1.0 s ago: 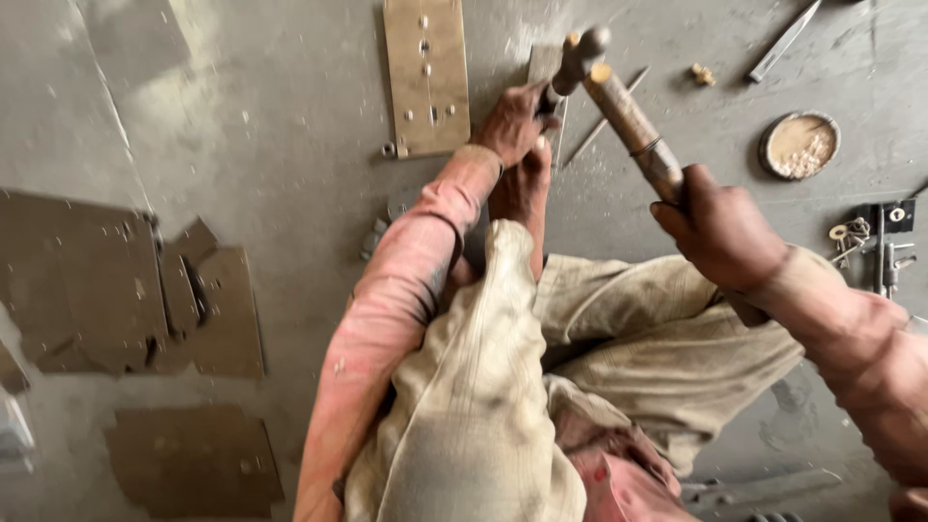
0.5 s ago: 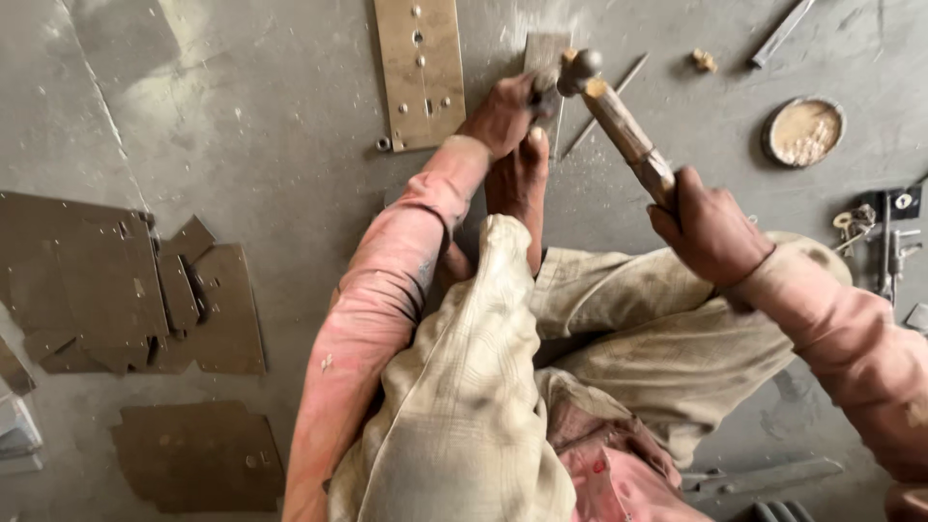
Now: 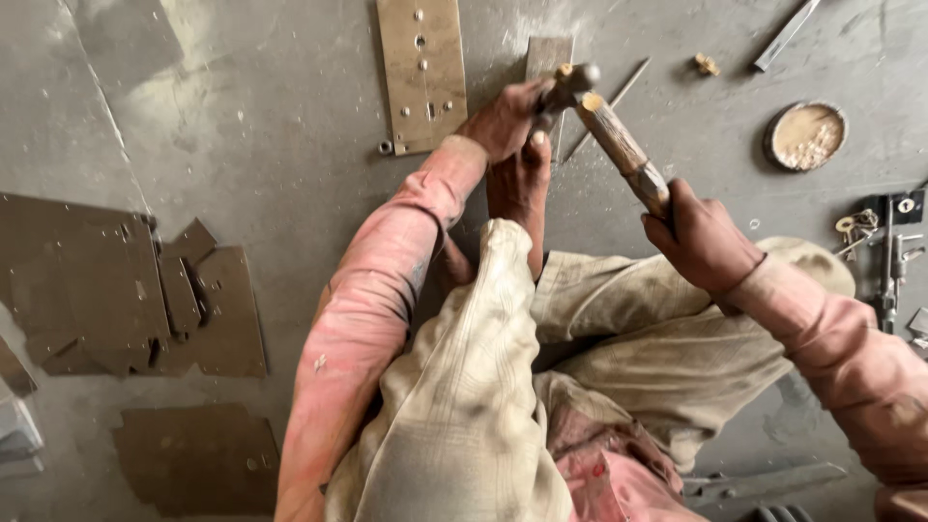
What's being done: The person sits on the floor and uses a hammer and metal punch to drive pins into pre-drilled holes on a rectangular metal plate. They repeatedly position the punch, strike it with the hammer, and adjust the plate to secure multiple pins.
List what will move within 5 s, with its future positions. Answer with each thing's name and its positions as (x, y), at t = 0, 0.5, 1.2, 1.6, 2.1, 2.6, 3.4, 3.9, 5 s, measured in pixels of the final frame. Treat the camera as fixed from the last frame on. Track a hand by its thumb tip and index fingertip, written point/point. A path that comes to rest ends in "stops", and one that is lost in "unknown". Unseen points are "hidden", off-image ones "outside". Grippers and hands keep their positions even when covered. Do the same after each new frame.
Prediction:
ball-peen hammer with wooden handle: (621, 148) (740, 114) (638, 119) (613, 139) (652, 239) (647, 239) (871, 188) (749, 135) (837, 152)
short steel punch: (544, 110) (523, 90) (519, 105) (522, 104) (563, 72) (553, 49) (585, 82) (587, 88) (608, 92)
left hand: (546, 108)/(567, 86) (549, 107)/(527, 106) (548, 105)/(529, 101) (549, 105)/(531, 105) (561, 92)/(558, 79) (579, 66)/(565, 70) (576, 98)/(588, 84) (582, 97)/(590, 95) (596, 102)/(603, 101)
right hand: (658, 220)/(680, 211) (707, 200)/(715, 193) (669, 198)/(686, 191) (657, 208)/(678, 202) (639, 286)/(643, 288) (632, 278)/(638, 283) (749, 273)/(761, 268) (716, 235)/(731, 221) (740, 237)/(752, 226)

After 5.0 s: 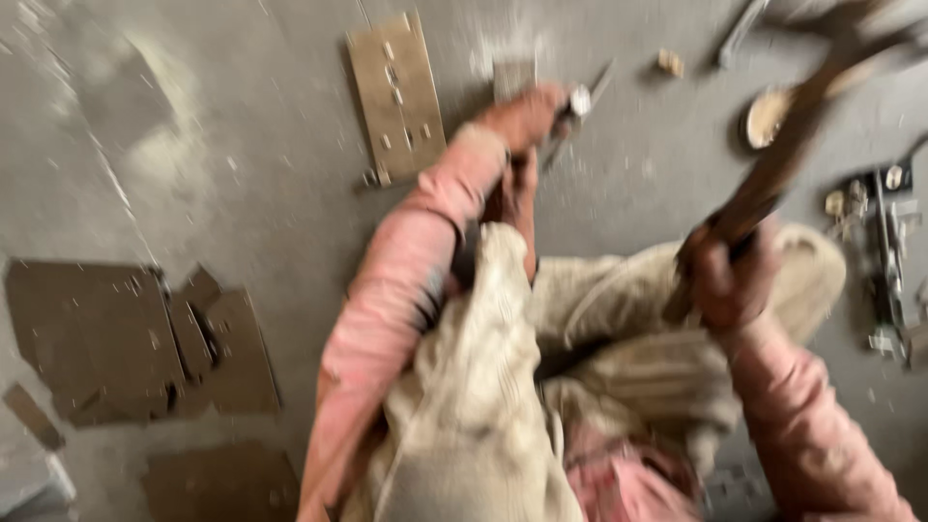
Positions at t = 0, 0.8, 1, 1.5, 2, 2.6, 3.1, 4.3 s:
ball-peen hammer with wooden handle: (790, 138) (699, 176) (761, 155) (679, 143) (682, 123) stops
short steel punch: (573, 106) (578, 116) (606, 113) (582, 107) (574, 162) (580, 160) (580, 166) hidden
small oval metal plate with hole: hidden hidden hidden hidden (562, 169) (558, 165) (556, 179) (211, 188)
left hand: (564, 116)/(570, 115) (575, 121)/(569, 130) (610, 144)/(610, 125) (579, 132)/(577, 91) (552, 156)/(559, 151) (544, 139)/(543, 151) (546, 135)/(536, 142) (509, 148)/(498, 154)
right hand: (712, 230)/(722, 218) (669, 243)/(677, 238) (677, 218)/(693, 206) (629, 183)/(659, 166) (570, 204)/(571, 191) (567, 188)/(577, 187) (563, 198)/(573, 190) (896, 214)/(887, 200)

